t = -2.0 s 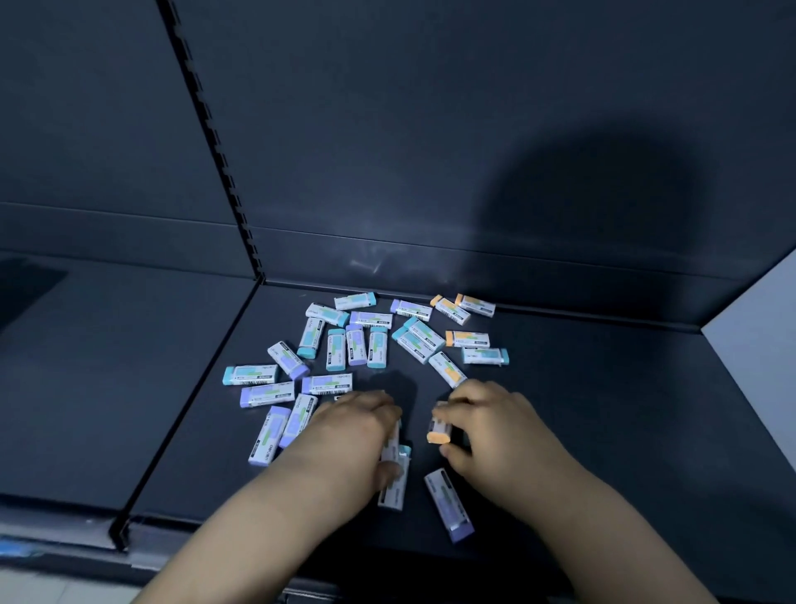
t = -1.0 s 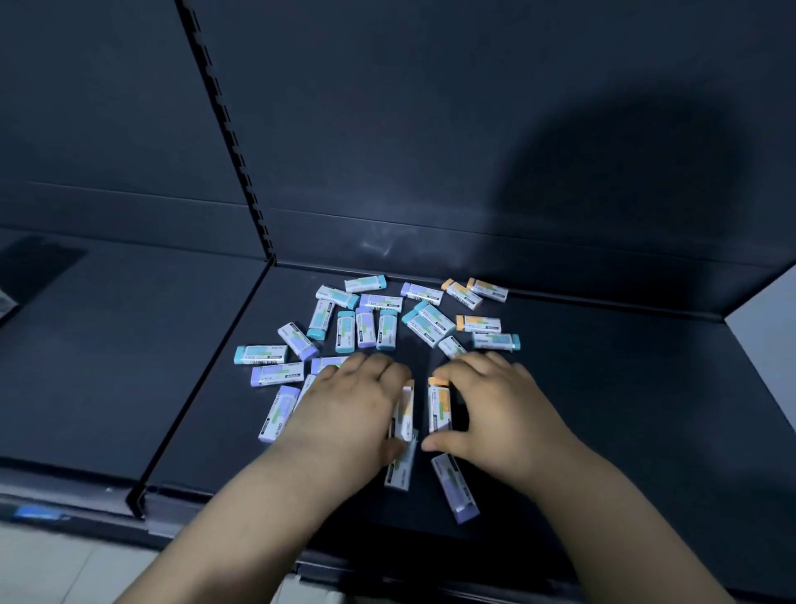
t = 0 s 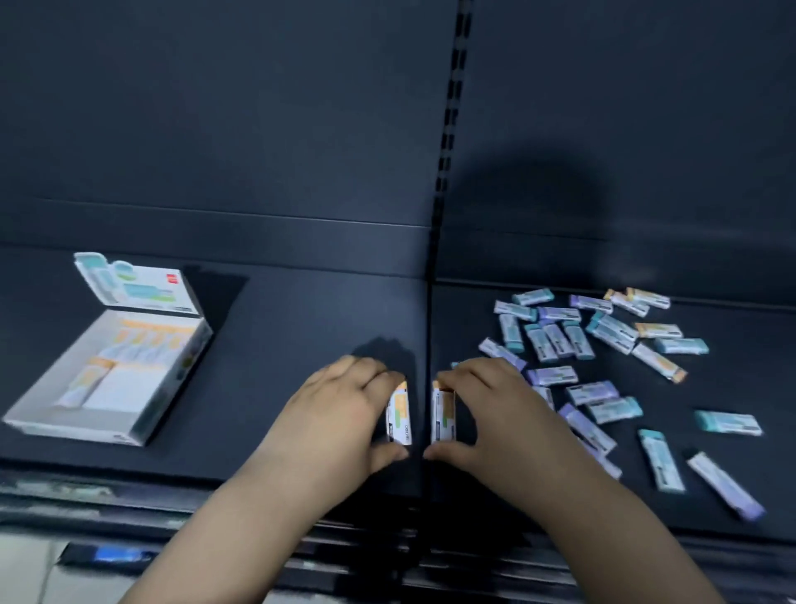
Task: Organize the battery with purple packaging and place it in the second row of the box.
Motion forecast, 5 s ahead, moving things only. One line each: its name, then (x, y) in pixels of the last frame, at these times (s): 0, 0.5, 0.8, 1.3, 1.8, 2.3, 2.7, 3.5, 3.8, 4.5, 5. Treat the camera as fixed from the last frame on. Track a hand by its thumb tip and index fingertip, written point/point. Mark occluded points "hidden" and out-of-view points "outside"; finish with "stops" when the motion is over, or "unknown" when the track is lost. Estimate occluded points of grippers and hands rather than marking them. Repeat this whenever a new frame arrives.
orange-tipped white pack: (399, 413) (348, 417) (292, 411) (86, 382) (80, 378) (87, 387) (98, 387) (96, 386) (95, 386) (95, 386) hidden
orange-tipped white pack: (443, 412) (384, 407) (340, 396) (76, 378) (59, 375) (84, 381) (90, 385) hidden hidden (117, 390) (117, 390)
left hand: (399, 477)/(393, 394) (350, 477)/(342, 393) (288, 458)/(291, 382) (55, 445)/(74, 371) (51, 426)/(82, 359) (84, 396)/(121, 348) (91, 393)/(117, 350) (112, 359)/(139, 322) (198, 406)/(195, 363) (424, 491)/(422, 419) (435, 438)/(438, 381)
right hand: (411, 445)/(419, 357) (360, 448)/(369, 364) (318, 441)/(327, 353) (66, 406)/(108, 317) (45, 395)/(93, 328) (69, 398)/(111, 347) (97, 393)/(115, 357) (77, 357)/(133, 322) (189, 374)/(241, 327) (477, 444)/(489, 382) (515, 428)/(531, 381)

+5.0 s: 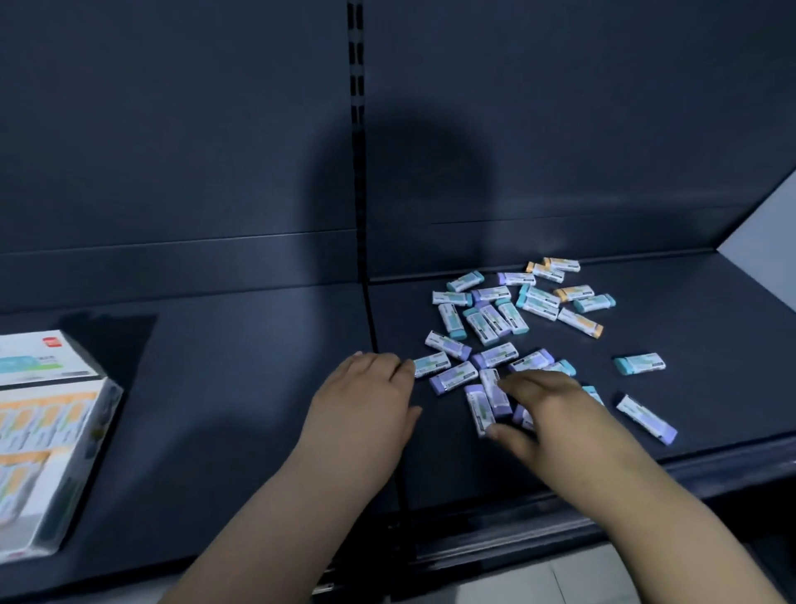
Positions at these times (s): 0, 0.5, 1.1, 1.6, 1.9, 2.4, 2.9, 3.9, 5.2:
orange-tipped white pack: (580, 323) (580, 323) (583, 321) (615, 336) (576, 330) (533, 353) (539, 359) (553, 362) (421, 364)
orange-tipped white pack: (573, 293) (573, 293) (573, 293) (573, 293) (572, 287) (570, 277) (571, 344) (574, 354) (454, 362)
left hand: (404, 444)/(396, 387) (505, 390)/(491, 343) (556, 388)/(538, 349) (606, 329)/(606, 321) (572, 328)/(569, 328) (526, 336)/(516, 313) (549, 360)/(537, 300) (569, 371)/(544, 312) (427, 420)/(414, 346)
right hand: (478, 418)/(484, 368) (564, 366)/(565, 319) (588, 331)/(588, 316) (615, 320)/(615, 325) (584, 299)/(573, 291) (569, 264)/(561, 265) (566, 325)/(555, 324) (574, 374)/(550, 327) (447, 381)/(436, 321)

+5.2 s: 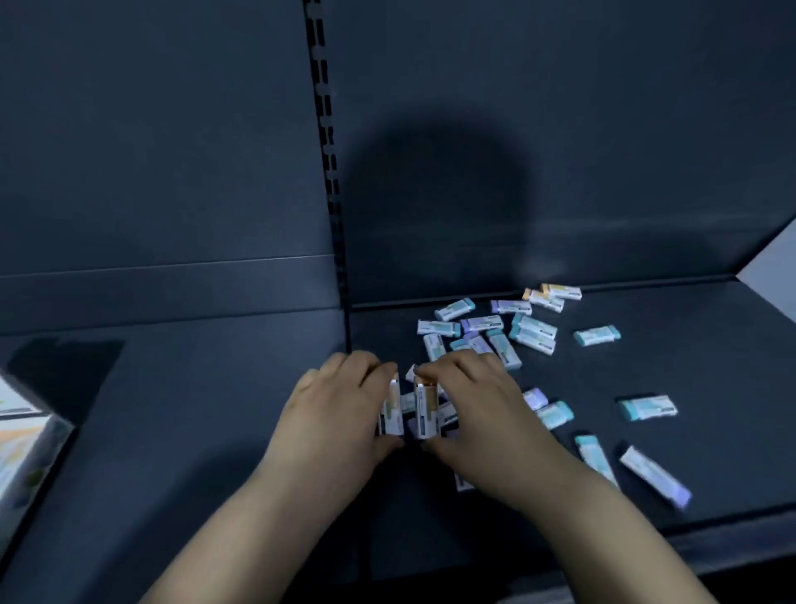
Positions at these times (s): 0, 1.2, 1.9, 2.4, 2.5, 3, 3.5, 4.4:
orange-tipped white pack: (392, 406) outside outside outside outside outside outside outside
orange-tipped white pack: (427, 407) outside outside outside outside outside outside outside
left hand: (397, 472)/(385, 386) outside outside outside outside outside outside (120, 589)/(142, 517)
right hand: (418, 429)/(408, 360) outside outside outside outside outside outside (190, 528)/(215, 465)

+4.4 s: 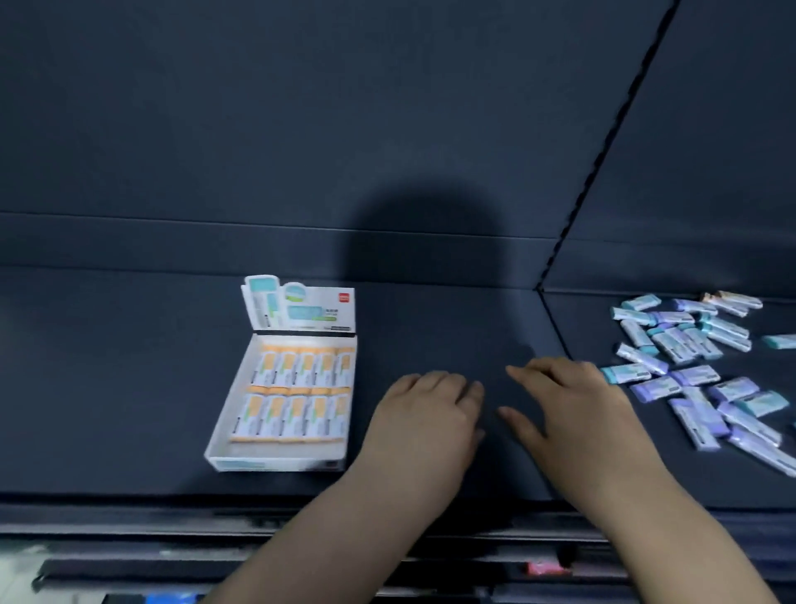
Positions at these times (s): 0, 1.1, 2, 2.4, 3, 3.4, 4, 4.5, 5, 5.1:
orange-tipped white pack: (725, 304) (725, 304) (738, 305) (723, 309) (754, 350) (760, 382) (779, 365) (625, 370) (540, 401) (531, 401)
orange-tipped white pack: (740, 299) (740, 299) (740, 299) (742, 299) outside outside outside (683, 374) (613, 405) (605, 404)
left hand: (472, 465)/(465, 419) (711, 381)/(691, 328) (726, 308)/(726, 292) (717, 302)/(716, 287) (753, 334)/(731, 320) (754, 373)/(745, 356) (787, 357)/(777, 335) (609, 406)/(620, 384) (524, 439)/(536, 404) (516, 438)/(526, 405)
right hand: (505, 433)/(516, 389) (749, 394)/(739, 353) (786, 312)/(767, 293) (746, 301)/(738, 293) outside outside/(776, 348) outside (674, 379)/(660, 353) (605, 412)/(596, 387) (597, 409)/(585, 387)

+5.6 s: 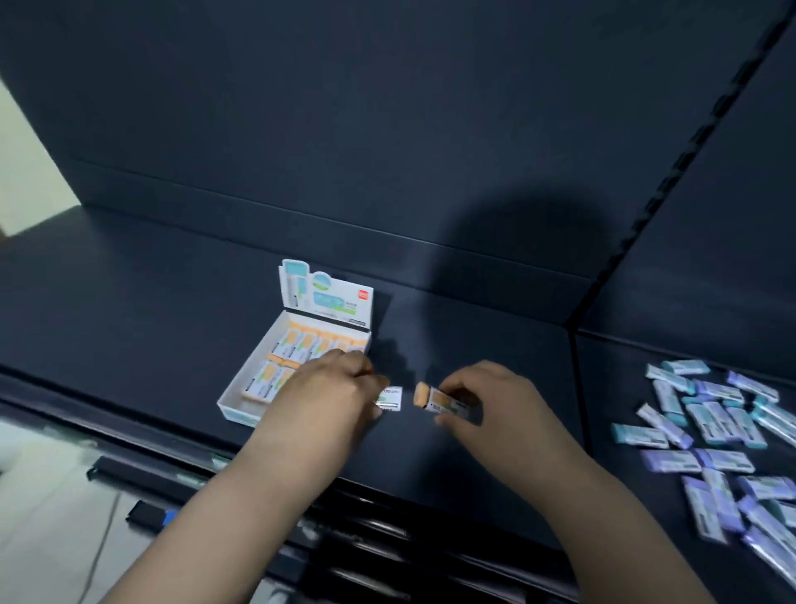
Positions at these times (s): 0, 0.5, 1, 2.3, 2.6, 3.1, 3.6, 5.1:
orange-tipped white pack: (387, 397) (264, 369) (274, 405) (263, 414) (263, 414) (263, 414) hidden hidden
orange-tipped white pack: (442, 402) (300, 376) (312, 411) (297, 423) (297, 423) (297, 423) (297, 423) hidden
left hand: (373, 425)/(380, 404) (263, 369)/(283, 344) (259, 384)/(262, 389) (266, 373)/(303, 371) (272, 377)/(320, 369) (255, 379)/(303, 360) (309, 370)/(323, 343) (733, 485)/(735, 426)
right hand: (431, 413)/(431, 395) (291, 376)/(299, 358) (309, 408)/(314, 390) (306, 386)/(305, 374) (332, 393)/(320, 390) (321, 375)/(336, 379) (304, 380)/(338, 337) (770, 545)/(789, 492)

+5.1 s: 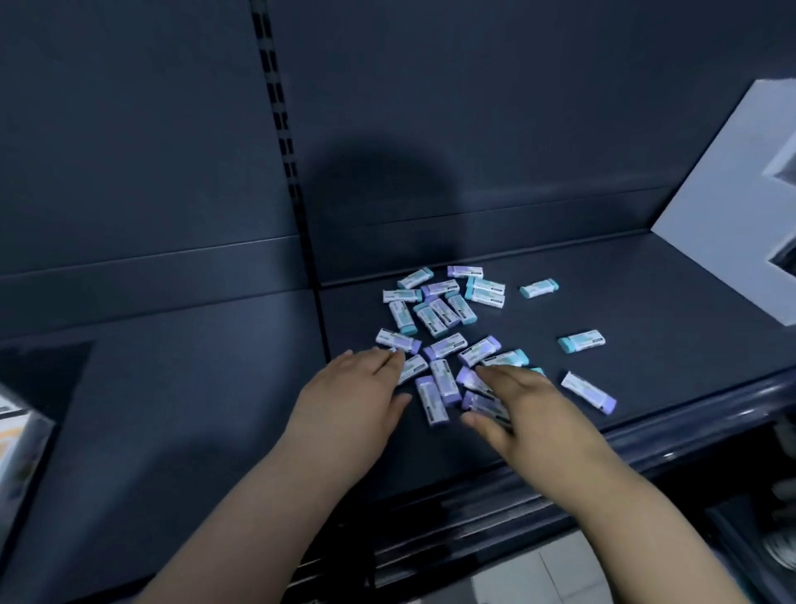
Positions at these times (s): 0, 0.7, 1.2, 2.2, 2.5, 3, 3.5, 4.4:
purple-tipped white pack: (479, 350) (479, 350) (477, 344) (458, 363) (442, 386) (445, 388) (445, 387) (470, 371)
purple-tipped white pack: (476, 384) (476, 384) (476, 384) (476, 384) (476, 384) (467, 381) (469, 381) (477, 362)
left hand: (416, 376)/(412, 323) (473, 367)/(476, 343) (458, 355)/(459, 340) (483, 380)/(458, 328) (465, 395)/(438, 351) (468, 392)/(444, 330) (470, 389)/(443, 328) (499, 381)/(459, 313)
right hand: (457, 407)/(470, 353) (572, 340)/(549, 301) (536, 342)/(512, 308) (465, 379)/(428, 320) (480, 372)/(469, 360) (462, 370)/(491, 369) (493, 395)/(498, 371) (493, 378)/(462, 324)

